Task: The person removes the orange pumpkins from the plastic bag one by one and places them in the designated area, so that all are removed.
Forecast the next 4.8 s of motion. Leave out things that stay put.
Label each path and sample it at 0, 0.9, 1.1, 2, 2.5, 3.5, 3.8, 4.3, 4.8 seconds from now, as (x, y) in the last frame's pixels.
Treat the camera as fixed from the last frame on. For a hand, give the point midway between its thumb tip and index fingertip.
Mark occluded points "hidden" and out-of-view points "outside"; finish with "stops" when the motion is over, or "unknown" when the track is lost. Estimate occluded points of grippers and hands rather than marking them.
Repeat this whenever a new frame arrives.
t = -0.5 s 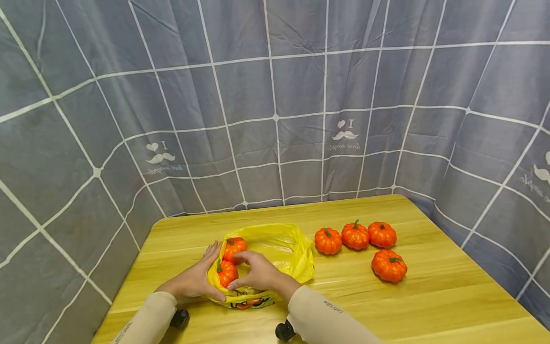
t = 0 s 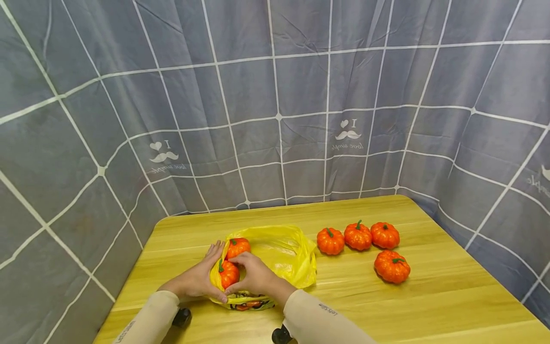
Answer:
small orange pumpkin: (229, 273) (239, 268) (245, 264) (290, 252) (326, 255) (360, 267) stops
right hand: (223, 277) (241, 265) (245, 263) (291, 252) (328, 256) (361, 269) (364, 269) (350, 243) (325, 237)

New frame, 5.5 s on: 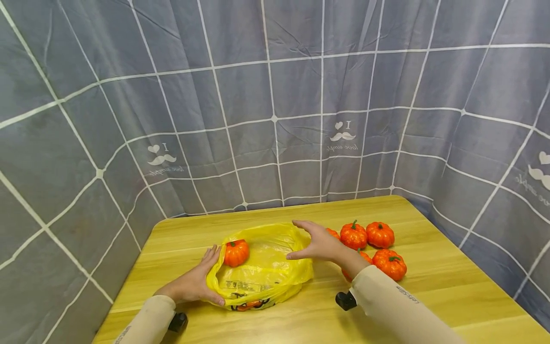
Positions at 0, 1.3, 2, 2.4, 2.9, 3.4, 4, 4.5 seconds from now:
small orange pumpkin: (235, 253) (235, 253) (241, 255) (240, 255) (246, 259) (264, 248) (285, 248) (309, 257)
right hand: (287, 239) (240, 258) (236, 256) (235, 255) (242, 258) (261, 248) (284, 250) (308, 259)

